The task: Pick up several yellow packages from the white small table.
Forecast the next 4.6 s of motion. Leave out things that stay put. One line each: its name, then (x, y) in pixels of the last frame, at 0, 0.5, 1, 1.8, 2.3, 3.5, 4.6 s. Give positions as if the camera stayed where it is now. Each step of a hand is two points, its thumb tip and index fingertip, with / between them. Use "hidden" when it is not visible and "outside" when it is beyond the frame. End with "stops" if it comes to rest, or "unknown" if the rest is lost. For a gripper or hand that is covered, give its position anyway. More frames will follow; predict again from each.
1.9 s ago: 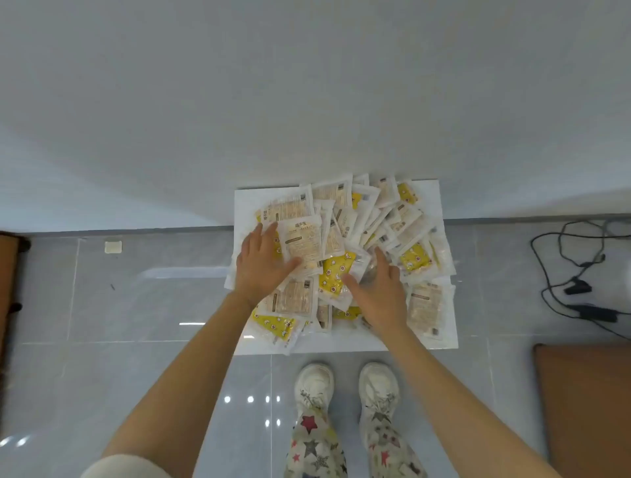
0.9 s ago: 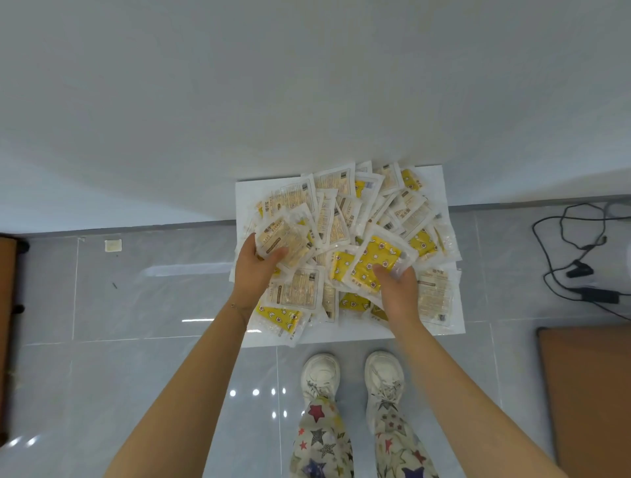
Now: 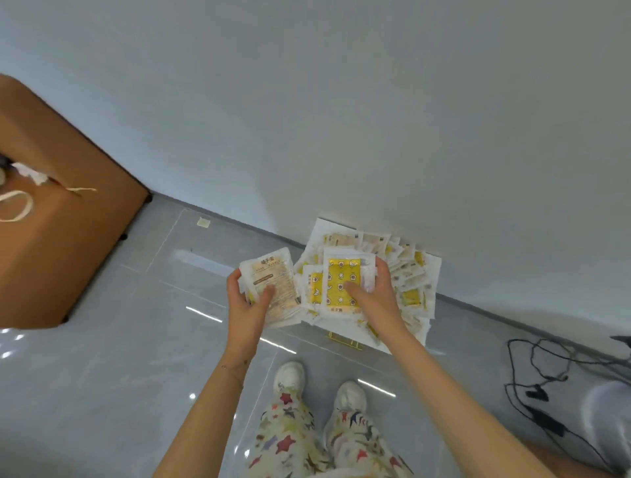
bunch of yellow packets, beige printed back on top: (271, 286) (93, 356) outside outside outside outside outside
bunch of yellow packets: (340, 283) (166, 301) outside outside outside outside outside
left hand: (271, 286)/(251, 269) (85, 361)/(54, 353) outside outside outside outside outside
right hand: (344, 281)/(366, 254) (174, 293)/(185, 257) (8, 333)/(12, 302) outside outside outside outside

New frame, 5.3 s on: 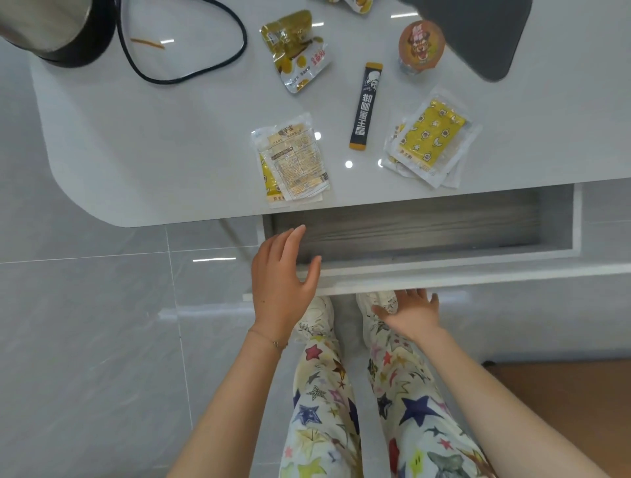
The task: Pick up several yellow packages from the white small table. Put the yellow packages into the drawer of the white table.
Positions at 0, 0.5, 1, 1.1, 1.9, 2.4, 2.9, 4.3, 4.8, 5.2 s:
bunch of yellow packets, beige printed back on top: (292, 161) (292, 161) (292, 161) (291, 160) (311, 201) (320, 260) (313, 240) hidden hidden hidden
bunch of yellow packets: (432, 138) (432, 138) (432, 138) (429, 136) (414, 175) (390, 247) (363, 229) hidden hidden hidden
left hand: (316, 256)/(301, 229) (304, 257)/(286, 229) (296, 182)/(271, 156) (294, 170)/(265, 147) (319, 208)/(274, 177) (317, 267)/(300, 243) (309, 251)/(295, 227) unknown
right hand: (373, 305)/(394, 283) (366, 325)/(382, 313) (428, 149)/(456, 130) (427, 140)/(475, 116) (410, 189)/(439, 160) (389, 261)/(400, 241) (362, 238)/(390, 215) unknown

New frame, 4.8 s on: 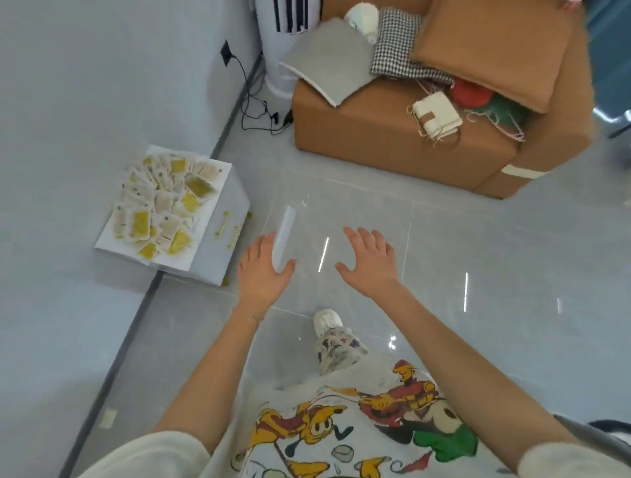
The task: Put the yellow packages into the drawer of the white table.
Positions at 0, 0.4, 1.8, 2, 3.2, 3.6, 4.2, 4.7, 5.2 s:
stack of yellow packets: hidden hidden (138, 221) (138, 221) (133, 221) (133, 219) (132, 217) (115, 213) (111, 245)
fanned bunch of yellow packets: hidden hidden hidden hidden (169, 171) (162, 171) (174, 164) (131, 176) (88, 202)
left hand: (294, 259)/(271, 233) (243, 220)/(211, 212) (135, 194)/(111, 204) (136, 205)/(113, 214) (136, 214)/(114, 228) (137, 214)/(117, 227) (125, 211)/(122, 215) (108, 206)/(101, 219) (105, 239)/(92, 258)
right hand: (339, 260)/(349, 225) (296, 199)/(293, 164) (156, 161)/(147, 152) (147, 174)/(140, 164) (179, 168)/(175, 164) (160, 170)/(170, 154) (175, 159)/(179, 153) (122, 165)/(123, 161) (71, 194)/(60, 192)

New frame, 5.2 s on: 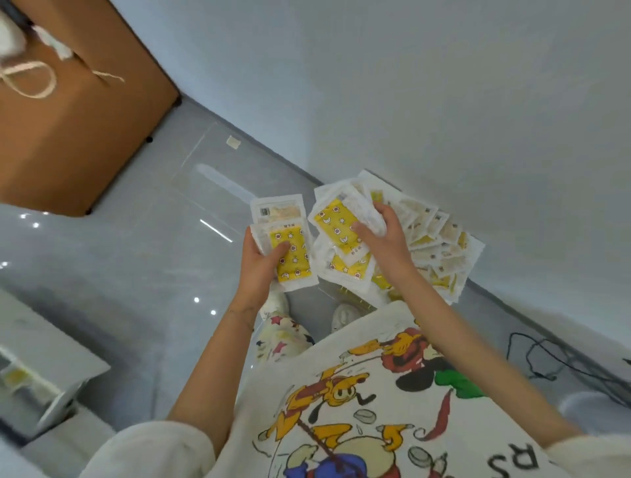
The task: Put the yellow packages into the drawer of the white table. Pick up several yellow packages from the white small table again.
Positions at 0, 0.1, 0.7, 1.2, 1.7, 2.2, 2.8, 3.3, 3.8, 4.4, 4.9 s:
stack of yellow packets: (284, 246) (254, 256) (7, 346) outside outside outside outside (33, 381) (34, 382) (34, 382) hidden
fanned bunch of yellow packets: (344, 232) (309, 234) (39, 300) outside outside outside outside outside outside hidden hidden
left hand: (287, 245)/(271, 226) (253, 253)/(236, 235) outside outside outside outside outside (26, 384)/(14, 394) outside outside outside
right hand: (353, 220)/(367, 202) (315, 221)/(329, 199) (28, 290)/(36, 258) outside outside outside outside outside outside outside outside

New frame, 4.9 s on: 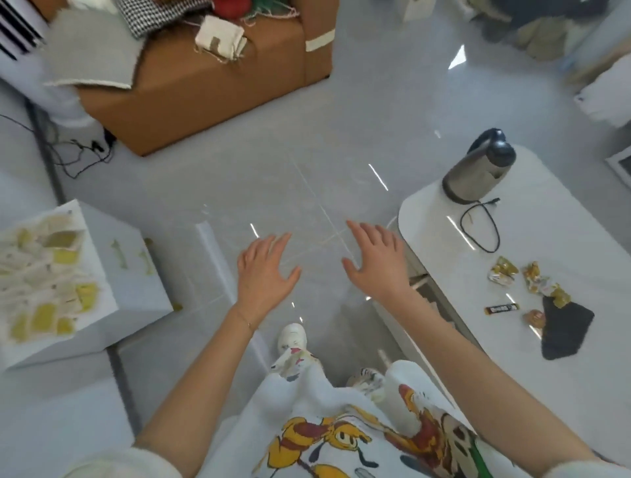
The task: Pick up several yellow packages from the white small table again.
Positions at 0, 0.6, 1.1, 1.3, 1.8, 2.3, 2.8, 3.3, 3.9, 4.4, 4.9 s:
bunch of yellow white-edged packets: (43, 317) (43, 317) (43, 317) (43, 317) (43, 317) (43, 317) (43, 317) (46, 324) (23, 330) (13, 334) (5, 342)
fan of yellow packets, beige backs showing: hidden hidden hidden hidden hidden hidden (7, 251) (7, 253) (9, 239) (4, 233) outside
left hand: (298, 266)/(285, 236) (144, 237)/(122, 218) (44, 203)/(25, 210) (11, 223)/outside outside outside (40, 311)/(32, 339) (43, 314)/(47, 344) (25, 324)/(17, 340) (15, 334)/(3, 337) (1, 342)/outside
right hand: (346, 259)/(352, 222) (187, 209)/(178, 175) (91, 157)/(72, 134) (49, 163)/(28, 144) outside outside (2, 259)/(3, 234) (1, 257)/(3, 247) (11, 230)/(0, 227) (8, 222)/outside outside

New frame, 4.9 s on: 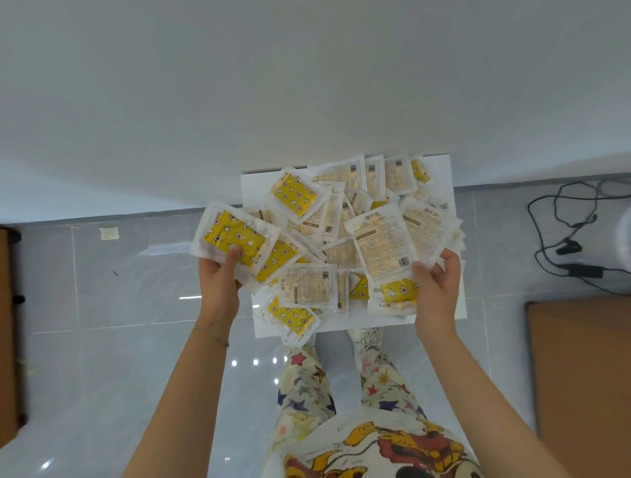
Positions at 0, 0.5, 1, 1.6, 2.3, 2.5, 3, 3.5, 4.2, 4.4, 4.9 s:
bunch of yellow white-edged packets: (245, 241) (237, 285) outside outside outside outside outside outside outside outside outside
fan of yellow packets, beige backs showing: (399, 249) (363, 253) (211, 402) outside outside outside outside outside outside outside outside
left hand: (240, 246)/(234, 230) (234, 298)/(223, 273) outside outside outside outside outside outside outside outside outside
right hand: (415, 264)/(428, 248) (399, 264)/(405, 234) (250, 399)/(245, 343) outside outside outside outside outside outside outside outside

